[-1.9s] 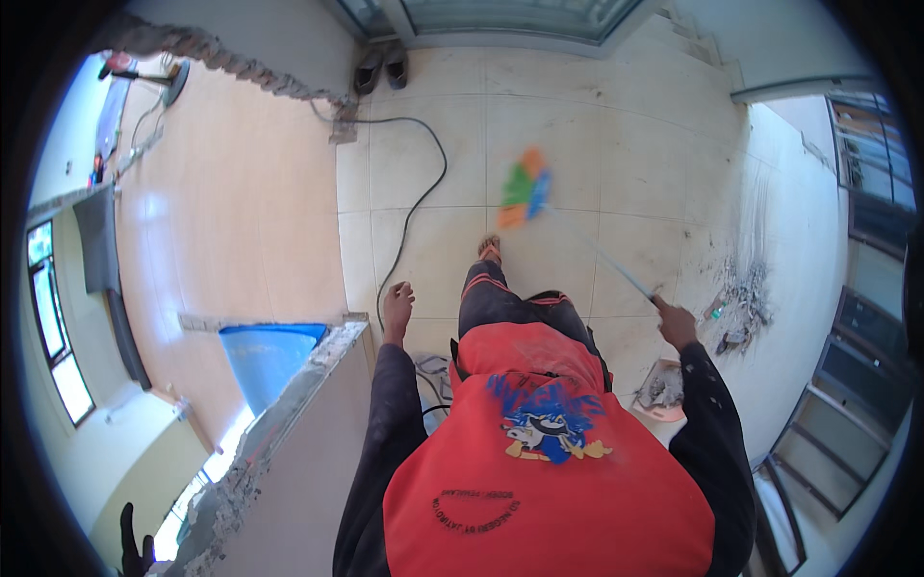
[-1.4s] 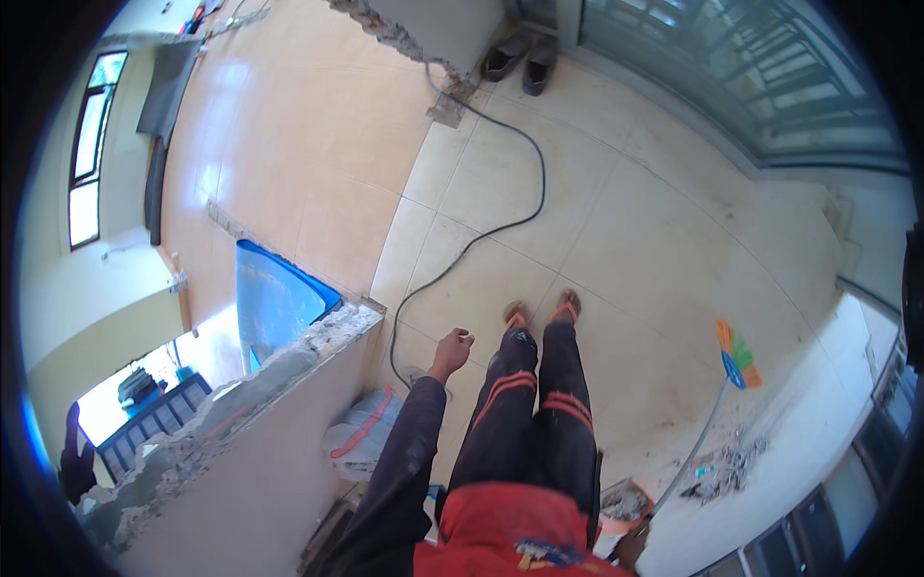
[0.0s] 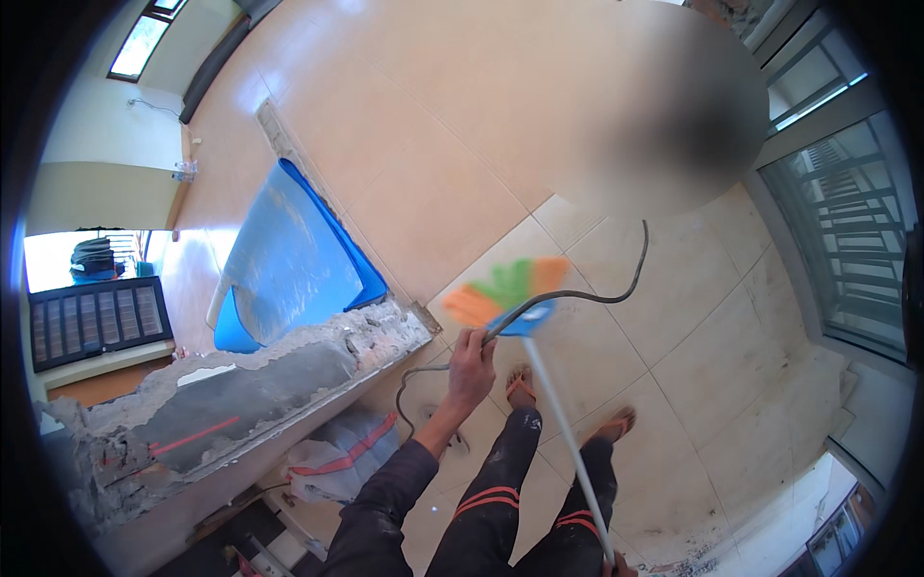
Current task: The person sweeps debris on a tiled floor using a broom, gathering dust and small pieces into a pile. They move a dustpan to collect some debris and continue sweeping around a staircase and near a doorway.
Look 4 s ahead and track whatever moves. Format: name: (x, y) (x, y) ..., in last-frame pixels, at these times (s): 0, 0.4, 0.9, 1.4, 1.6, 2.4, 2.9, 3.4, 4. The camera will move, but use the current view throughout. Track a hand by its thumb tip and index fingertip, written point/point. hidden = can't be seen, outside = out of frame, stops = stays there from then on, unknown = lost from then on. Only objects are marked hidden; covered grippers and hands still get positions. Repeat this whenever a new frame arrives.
broom with orange and green bristles: (523, 317) (480, 315) (590, 359) (639, 310) (736, 381) (740, 309) (763, 223) (800, 356) (769, 369)
black power cable: (541, 299) (474, 270) (428, 251) (408, 220) (440, 232) (612, 271) stops
left hand: (493, 342)/(488, 336) (432, 327)/(425, 326) (388, 329)/(384, 327) (359, 323)/(357, 329) (388, 331)/(385, 335) (545, 422)/(536, 415) (574, 409)/(567, 406) (651, 288)/(637, 285) (690, 157)/(675, 144)
right hand: (608, 522)/(614, 507) (620, 487)/(615, 464) (683, 576)/(686, 560) (722, 512)/(728, 485) (739, 565)/(750, 548) (786, 486)/(790, 467) (803, 439)/(806, 418) (786, 518)/(794, 502) (729, 458)/(725, 455)

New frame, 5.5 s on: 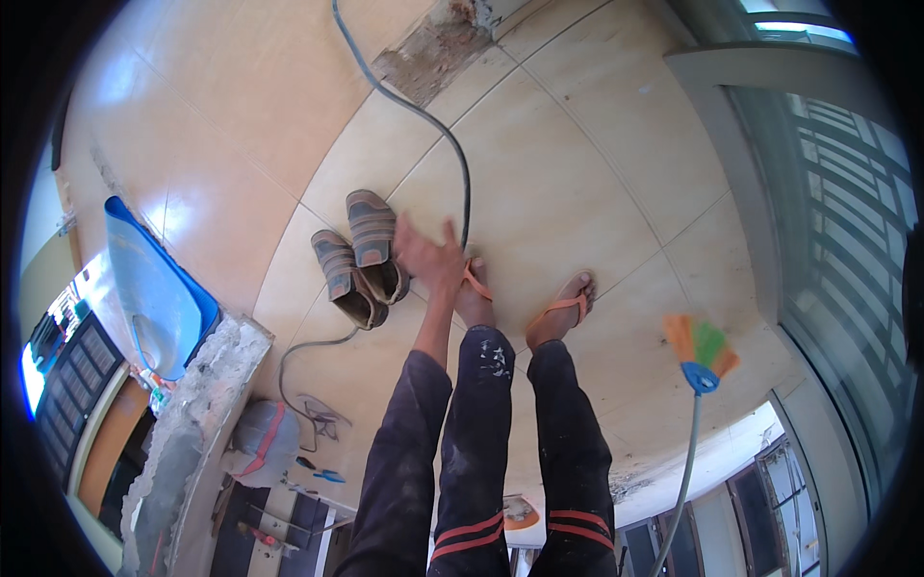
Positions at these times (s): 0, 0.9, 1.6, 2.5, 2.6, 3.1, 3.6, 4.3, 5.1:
broom with orange and green bristles: (700, 378) (657, 274) (706, 338) (745, 410) (746, 431) (734, 364) (695, 528) (584, 511) (516, 529)
black power cable: (466, 188) (370, 221) (368, 228) (484, 220) stops
metal-framed glass door: (830, 260) (830, 260) (830, 260) (830, 260) (830, 260) (830, 260) (830, 260) hidden (810, 533)
left hand: (439, 225)/(402, 219) (416, 258)/(418, 269) (414, 270)/(407, 269) (429, 324)/(415, 293) (517, 244)/(508, 204) unknown
right hand: (583, 281)/(588, 280) outside/(704, 573) outside/(683, 575) (691, 554)/(703, 537) (677, 570)/(690, 554) (645, 549)/(662, 525) outside (424, 562)/(433, 556) outside

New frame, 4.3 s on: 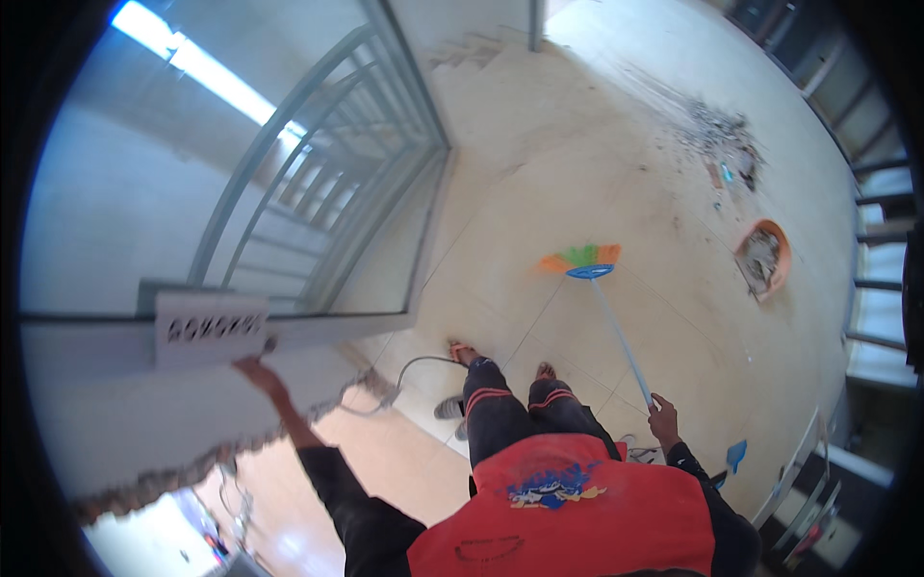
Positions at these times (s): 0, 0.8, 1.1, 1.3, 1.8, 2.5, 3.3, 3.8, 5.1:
broom with orange and green bristles: (591, 270) (525, 358) (526, 368) (531, 369) (496, 350) (415, 234) (389, 228) (394, 193) (414, 218)
metal-framed glass door: (260, 188) (443, 79) (534, 68) (568, 77) (600, 87) (509, 161) stops
left hand: (252, 359)/(232, 361) (476, 337)/(418, 349) (560, 314)/(500, 323) (599, 304)/(552, 300) (657, 277)/(614, 272) (415, 415)/(390, 414) (433, 456)/(414, 456) (405, 451)/(387, 451) (320, 374)/(327, 390)
right hand: (651, 406)/(653, 396) (658, 425)/(656, 413) (667, 436)/(665, 422) (665, 445)/(663, 431) (642, 453)/(641, 436) (517, 331)/(515, 326) (475, 287)/(475, 279) (379, 284)/(380, 287) (400, 297)/(411, 286)

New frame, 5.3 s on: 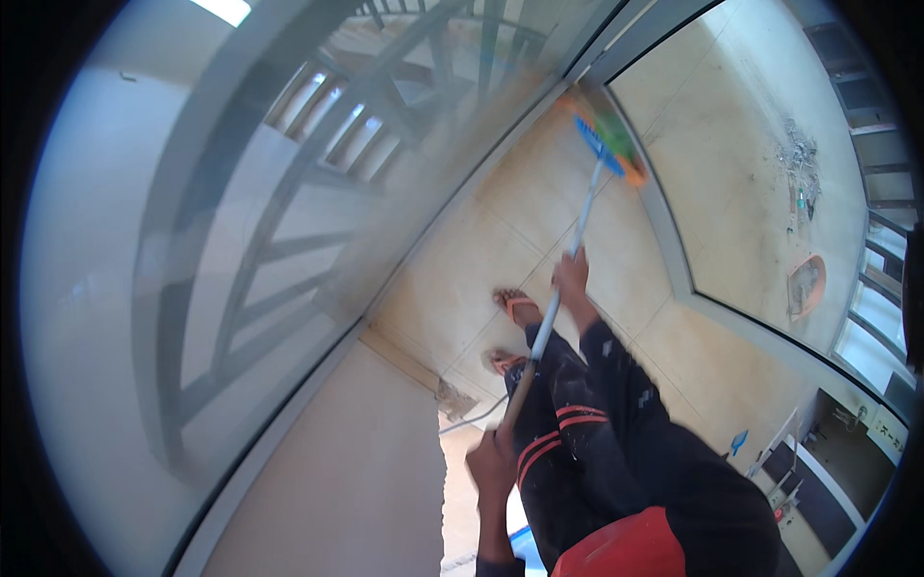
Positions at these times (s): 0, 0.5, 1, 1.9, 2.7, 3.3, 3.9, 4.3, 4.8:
broom with orange and green bristles: (601, 150) (567, 210) (502, 276) (533, 246) (466, 375) (449, 369) (432, 367) (482, 369) (513, 370)
left hand: (503, 433)/(503, 442) (540, 534)/(541, 534) (567, 570)/(567, 566) (604, 521)/(612, 521) (686, 484)/(702, 478) (734, 437)/(734, 425) (737, 407)/(740, 398) (773, 421)/(775, 409) (763, 421)/(766, 412)
right hand: (561, 263)/(568, 253) (567, 369)/(577, 352) (541, 413)/(549, 389) (571, 358)/(570, 342) (571, 406)/(565, 396) (592, 371)/(575, 355) (574, 359)/(557, 345) (632, 372)/(619, 356) (625, 364)/(623, 356)

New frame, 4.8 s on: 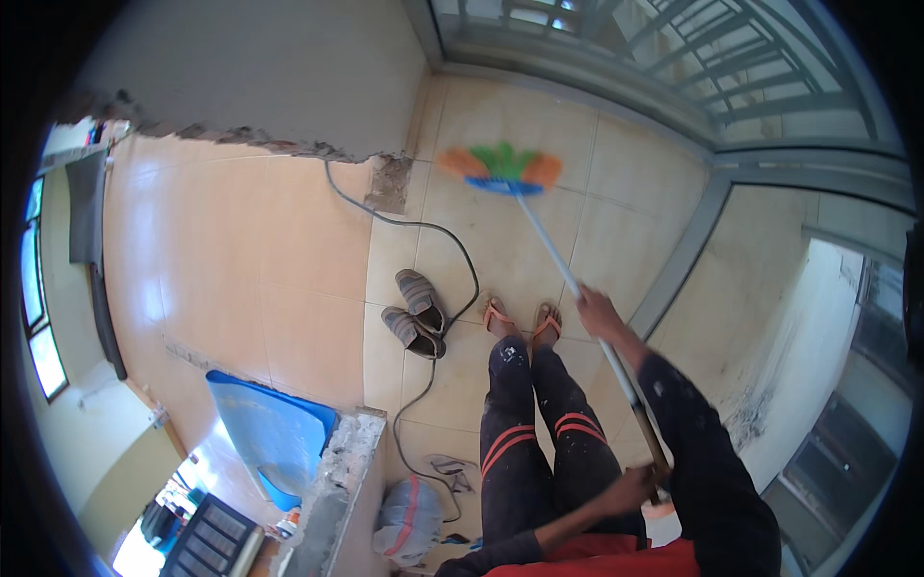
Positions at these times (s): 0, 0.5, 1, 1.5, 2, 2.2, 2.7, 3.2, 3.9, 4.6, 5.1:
broom with orange and green bristles: (507, 186) (491, 126) (448, 180) (510, 198) (526, 331) (540, 328) (531, 360) (603, 247) (576, 411) (579, 512) (621, 501)
metal-framed glass door: (787, 346) (787, 346) (787, 346) (787, 346) (787, 346) (787, 346) (787, 346) (787, 346) (787, 346) (868, 426) (865, 419)
left hand: (662, 469)/(663, 469) (540, 471)/(531, 461) (487, 481)/(478, 472) (454, 489)/(448, 479) (443, 490)/(437, 480) (435, 491)/(429, 480) (427, 494)/(423, 485) (417, 481)/(413, 476) (469, 488)/(461, 469) unknown
right hand: (579, 295)/(581, 291) (588, 234)/(584, 212) (593, 282)/(585, 261) (622, 357)/(622, 336) (600, 442)/(604, 423) (592, 476)/(598, 458) (572, 468)/(579, 453) (606, 404)/(619, 386) (550, 538)/(556, 529) (541, 557)/(539, 551) (564, 553)/(561, 547)

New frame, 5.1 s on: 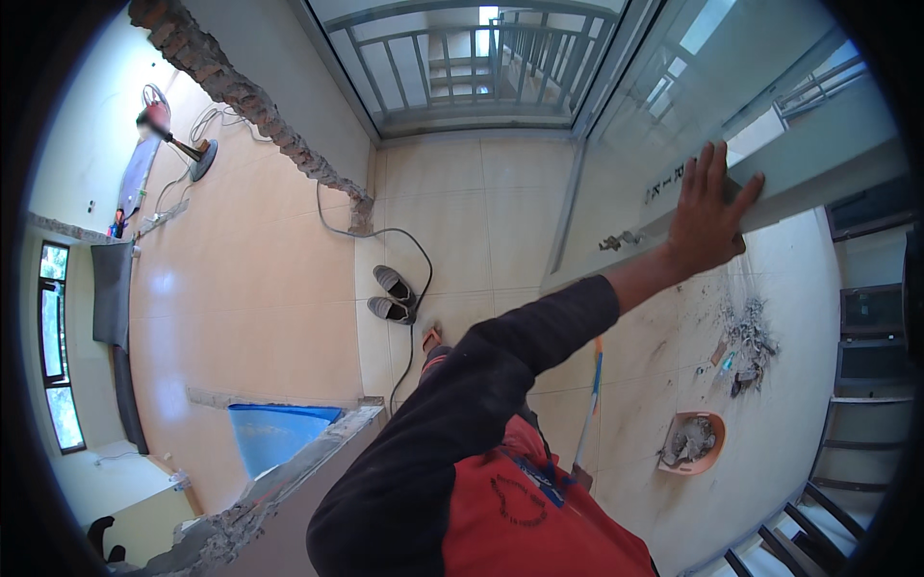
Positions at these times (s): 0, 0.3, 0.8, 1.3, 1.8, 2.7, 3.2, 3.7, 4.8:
broom with orange and green bristles: (596, 379) (589, 344) (545, 311) (509, 263) (509, 278) (493, 287) (465, 273) (546, 342) (485, 381)
metal-framed glass door: (693, 123) (673, 112) (563, 12) outside (464, 44) (445, 74) (469, 130) stops
left hand: (735, 233)/(755, 173) (678, 195)/(679, 116) (525, 103)/(480, 41) (413, 45)/(387, 26) (350, 7)/(344, 1) outside (390, 394)/(385, 392) (384, 408)/(382, 404) (507, 184)/(509, 185)
right hand: (568, 460)/(566, 460) (563, 456)/(560, 457) (528, 369)/(529, 369) (526, 388)/(527, 387) (505, 400)/(504, 407) (500, 416)/(502, 413) (496, 375)/(495, 370) (583, 403)/(584, 405) (425, 385)/(423, 388)

